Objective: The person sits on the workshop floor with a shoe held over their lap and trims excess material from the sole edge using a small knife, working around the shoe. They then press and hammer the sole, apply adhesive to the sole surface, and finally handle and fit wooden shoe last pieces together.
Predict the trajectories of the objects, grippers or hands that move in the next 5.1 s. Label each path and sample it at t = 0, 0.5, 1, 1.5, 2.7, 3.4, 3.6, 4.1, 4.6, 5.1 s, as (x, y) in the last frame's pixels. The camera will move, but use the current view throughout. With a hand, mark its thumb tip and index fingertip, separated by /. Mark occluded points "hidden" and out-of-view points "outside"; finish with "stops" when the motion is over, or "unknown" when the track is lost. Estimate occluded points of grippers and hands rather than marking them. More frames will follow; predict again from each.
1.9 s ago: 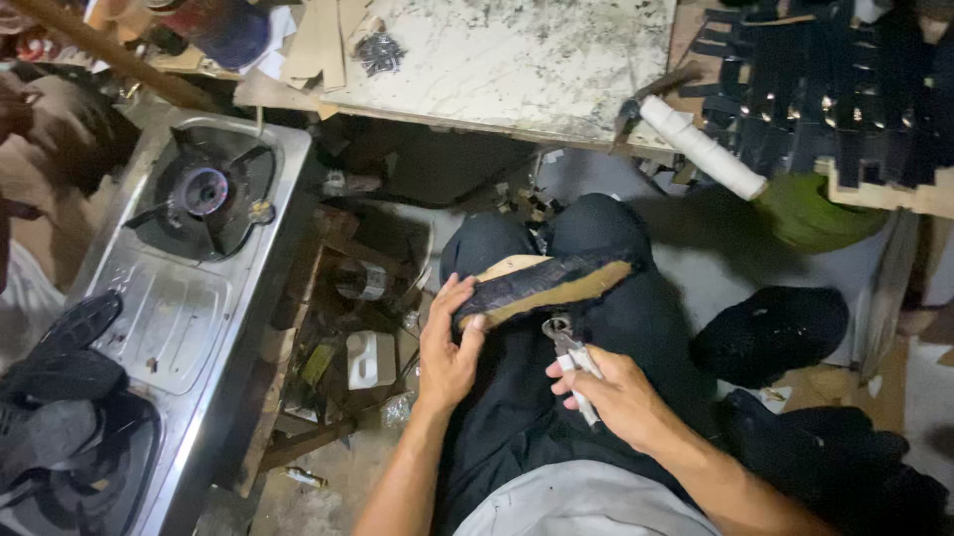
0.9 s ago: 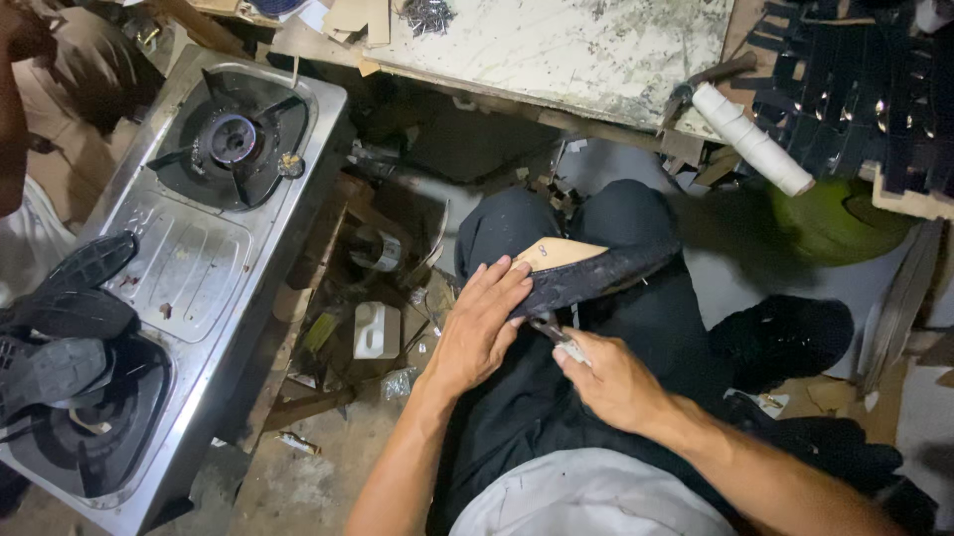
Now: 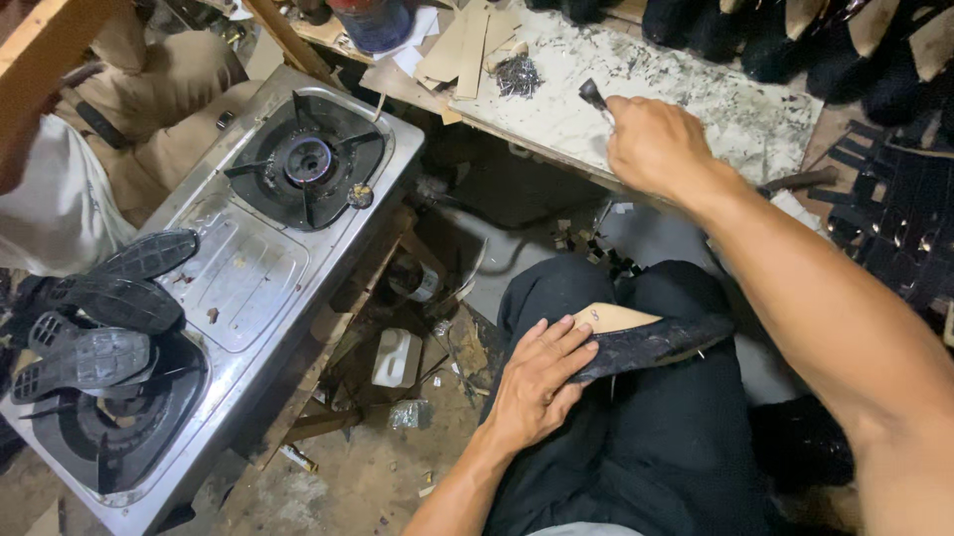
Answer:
black shoe on wooden last: (634, 341) (639, 334) (655, 356) (664, 355) (674, 333) (670, 329) (675, 330) (661, 339) (672, 352) (652, 330)
pincers with white-wrapped handles: (611, 113) (635, 433) (652, 434) (643, 424) (699, 398) (705, 370) (704, 365) (641, 424) (643, 424) (627, 388)
left hand: (578, 386)/(591, 348) (584, 389)/(602, 347) (598, 413)/(623, 374) (619, 397)/(635, 350) (667, 359)/(680, 314) (648, 341)/(663, 289) (656, 343)/(661, 295) (585, 361)/(591, 328) (598, 391)/(611, 370) (570, 357)/(578, 347)
right hand: (610, 136)/(613, 121) (633, 441)/(615, 420) (654, 455)/(648, 402) (647, 443)/(652, 399) (703, 422)/(705, 382) (693, 383)/(705, 385) (697, 367)/(710, 371) (634, 427)/(618, 433) (636, 427)/(632, 417) (620, 400)/(629, 389)

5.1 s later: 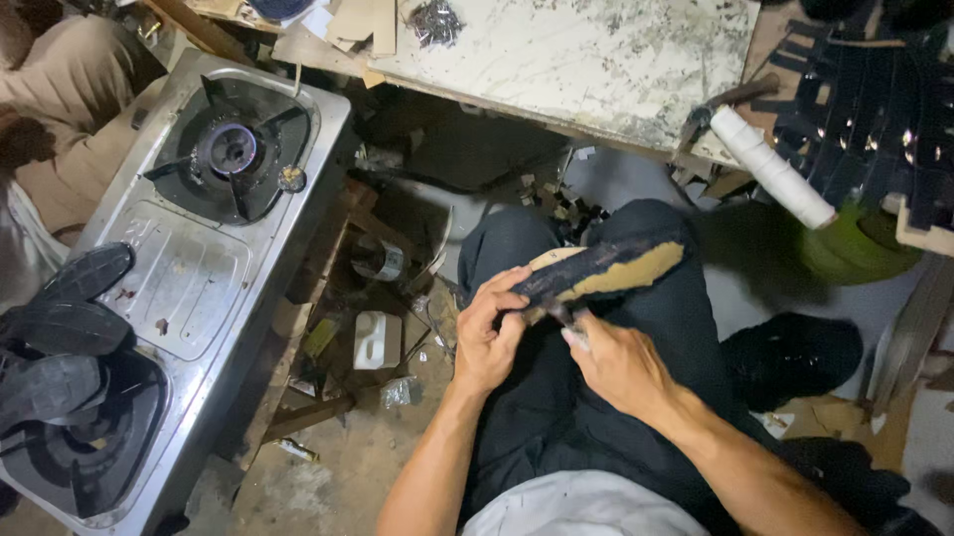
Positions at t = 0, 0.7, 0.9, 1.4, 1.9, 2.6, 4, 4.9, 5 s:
black shoe on wooden last: (592, 272) (582, 381) (572, 380) (592, 350) (627, 370) (628, 373) (629, 385) (626, 387) (620, 388)
pincers with white-wrapped handles: (574, 335) (681, 360) (647, 399) (682, 350) (670, 323) (693, 340) (673, 355) (645, 373) (655, 379)
left hand: (514, 313)/(520, 302) (488, 346)/(502, 322) (526, 348)/(499, 255) (601, 317)/(581, 240) (649, 332)/(645, 261) (646, 331)/(655, 268) (639, 325)/(651, 290) (609, 335)/(628, 301) (606, 330)/(624, 298)
right hand: (568, 348)/(576, 336) (675, 377)/(660, 359) (626, 428)/(608, 398) (672, 364)/(663, 330) (718, 360)/(679, 300) (696, 366)/(681, 324) (676, 385)/(678, 325) (650, 400)/(656, 341) (661, 396)/(659, 351)

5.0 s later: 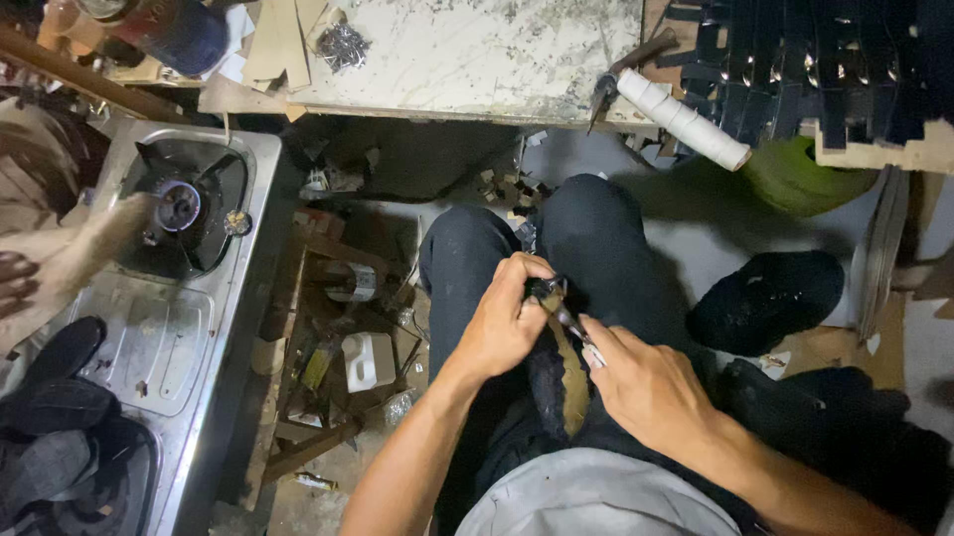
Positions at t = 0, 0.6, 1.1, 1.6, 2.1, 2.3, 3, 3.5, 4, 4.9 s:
black shoe on wooden last: (556, 362) (550, 348) (485, 262) (490, 295) (478, 288) (488, 292) (500, 297) (501, 293) (509, 301) (519, 259)
pincers with white-wrapped handles: (587, 347) (627, 354) (540, 307) (561, 317) (520, 307) (515, 321) (534, 337) (523, 336) (531, 357) (597, 391)
left hand: (535, 308)/(546, 275) (506, 257)/(532, 268) (449, 267)/(455, 234) (475, 311)/(477, 279) (458, 300)/(452, 263) (462, 307)/(465, 274) (474, 330)/(477, 280) (475, 325)/(482, 287) (482, 331)/(491, 296) (480, 316)/(459, 259)
right hand: (595, 362)/(587, 319) (578, 343)/(596, 339) (537, 328)/(535, 332) (560, 338)/(534, 334) (526, 338)/(506, 282) (526, 351)/(507, 299) (554, 365)/(522, 321) (536, 358)/(514, 308) (533, 376)/(515, 331) (590, 403)/(568, 363)

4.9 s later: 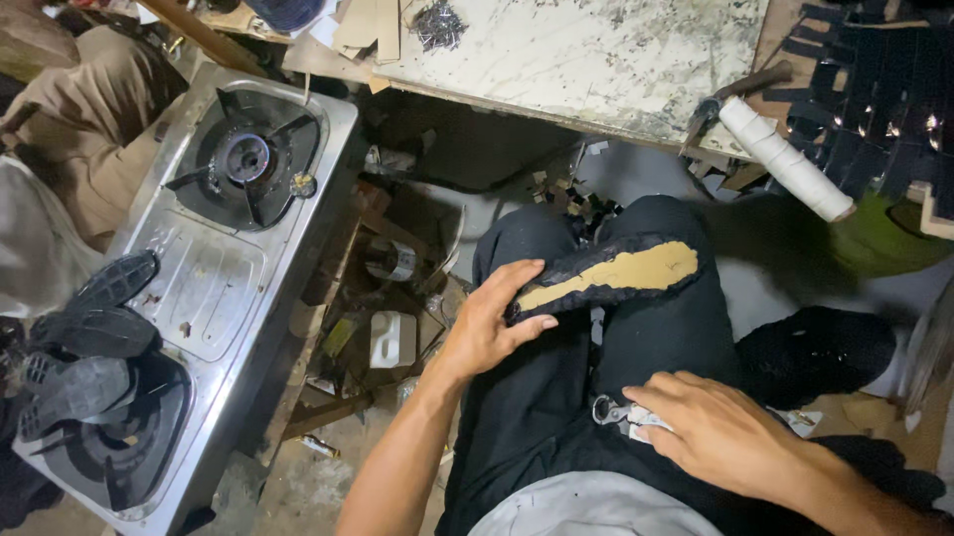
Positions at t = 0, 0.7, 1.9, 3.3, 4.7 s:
black shoe on wooden last: (604, 277) (589, 268) (576, 288) (576, 281) (580, 274)
hammer with white-wrapped handle: (768, 144) (745, 138) (598, 339) (632, 367) (689, 293)
left hand: (551, 327)/(540, 265) (539, 312)/(532, 270) (530, 331)/(503, 266) (527, 321)/(506, 264) (536, 315)/(511, 258)
right hand: (648, 436)/(627, 390) (735, 167)/(749, 119) (581, 387)/(579, 335) (556, 369)/(559, 314) (661, 329)/(663, 291)

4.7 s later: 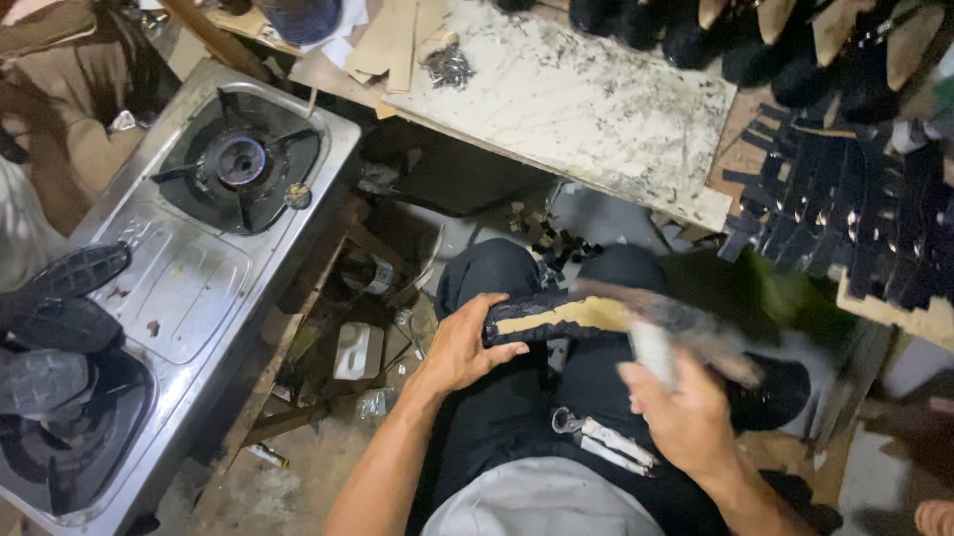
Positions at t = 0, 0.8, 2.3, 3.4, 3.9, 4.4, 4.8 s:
black shoe on wooden last: (563, 317) (594, 306) (488, 284) (577, 310) (566, 312) (529, 315) (536, 313)
pincers with white-wrapped handles: (601, 439) (601, 439) (608, 428) (619, 386) (616, 250) (545, 104) (600, 134)
hammer with white-wrapped handle: (653, 342) (672, 334) (747, 215) stops
left hand: (521, 350)/(502, 296) (566, 332)/(577, 265) (453, 260)/(520, 268) (543, 336)/(558, 276) (537, 311)/(548, 271) (488, 351)/(456, 291) (480, 345)/(448, 304)
right hand: (629, 374)/(633, 340) (662, 355)/(672, 327) (618, 451)/(620, 404) (616, 375)/(598, 362) (612, 257)/(612, 237) (539, 118)/(538, 100) (562, 173)/(579, 131)

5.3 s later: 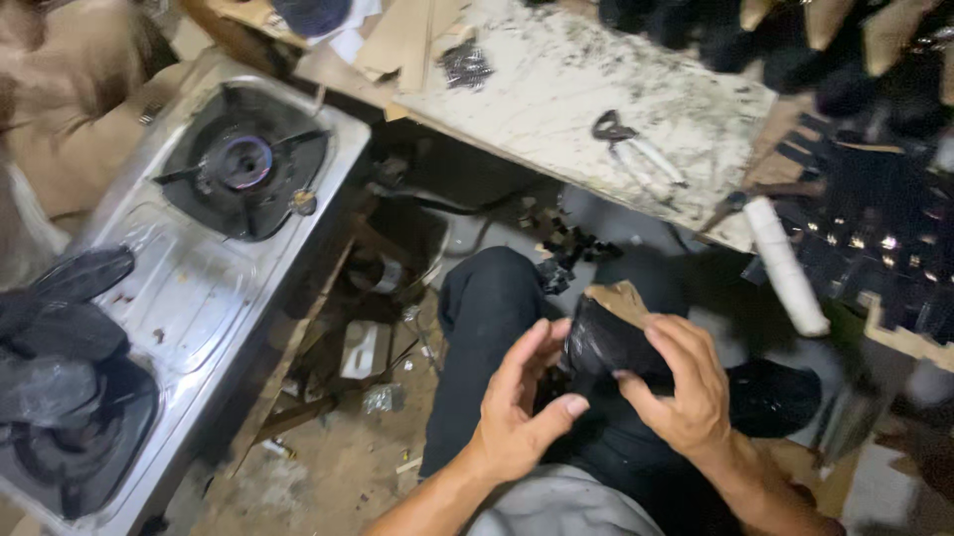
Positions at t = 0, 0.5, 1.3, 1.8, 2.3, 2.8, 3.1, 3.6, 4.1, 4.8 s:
black shoe on wooden last: (614, 339) (715, 422) (701, 430) (613, 402) (620, 415) (549, 436) (546, 415) (573, 357) (586, 329) (591, 317)
hammer with white-wrapped handle: (777, 249) (777, 249) (777, 249) (777, 249) (777, 249) (777, 249) (777, 249) (777, 249) (777, 249) (618, 347)
left hand: (579, 407)/(545, 325) (695, 499)/(709, 425) (685, 510)/(707, 425) (594, 394)/(596, 350) (611, 397)/(600, 375) (500, 337)/(524, 381) (493, 325)/(517, 354) (509, 324)/(509, 295) (527, 321)/(523, 305) (530, 295)/(526, 289)
right hand: (621, 368)/(653, 323) (688, 414)/(759, 389) (684, 417)/(753, 402) (610, 407)/(636, 356) (612, 432)/(636, 373) (572, 498)/(579, 403) (560, 488)/(571, 389) (617, 427)/(612, 321) (743, 272)/(773, 242) (626, 381)/(631, 350)

